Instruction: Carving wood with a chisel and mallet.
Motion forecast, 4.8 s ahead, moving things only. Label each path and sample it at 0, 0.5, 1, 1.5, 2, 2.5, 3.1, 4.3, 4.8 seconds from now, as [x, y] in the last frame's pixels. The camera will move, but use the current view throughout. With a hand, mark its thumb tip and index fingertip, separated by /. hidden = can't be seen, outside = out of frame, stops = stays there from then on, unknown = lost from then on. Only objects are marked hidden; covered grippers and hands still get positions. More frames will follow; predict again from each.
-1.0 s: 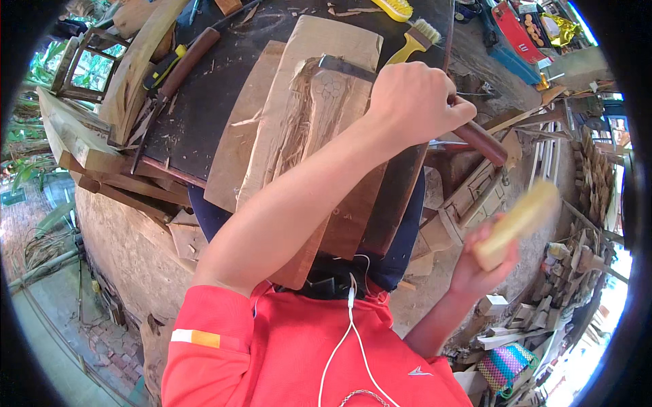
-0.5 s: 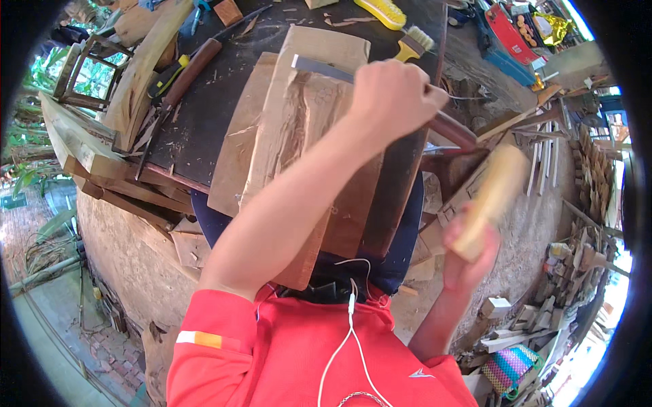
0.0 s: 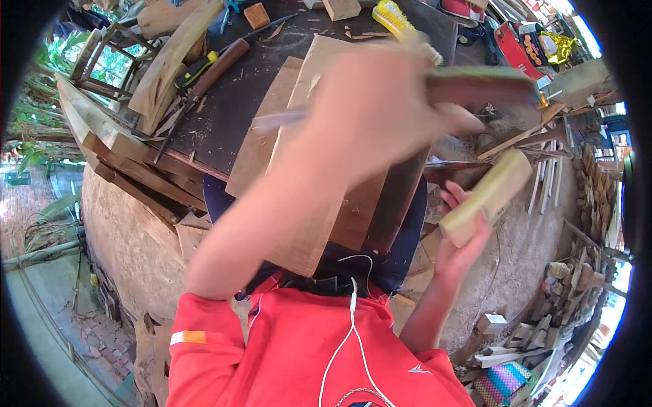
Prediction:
chisel with dark wooden handle: [428, 90] [254, 131] [249, 127] [418, 136] [409, 136] [406, 132] [399, 123] hidden [211, 230]
pale wooden mallet: [487, 197] [408, 177] [403, 213] [475, 234] [488, 224] [522, 227] [492, 207] [486, 207] [392, 175]
carved wood block: [306, 92] [312, 153] [300, 160] [298, 138] stops
thin brown backing board: [357, 212] [357, 212] [342, 189] [320, 223] stops
left hand: [456, 113]/[408, 76] [277, 141]/[262, 137] [300, 129]/[266, 118] [467, 149]/[421, 146] [462, 149]/[421, 146] [453, 142]/[419, 139] [441, 124]/[416, 126] [401, 28]/[369, 19] [237, 230]/[218, 216]
right hand: [483, 210]/[466, 186] [394, 201]/[388, 174] [382, 242]/[380, 204] [464, 254]/[452, 227] [480, 244]/[468, 217] [510, 243]/[500, 214] [489, 231]/[470, 208] [483, 223]/[463, 199] [373, 217]/[370, 180]

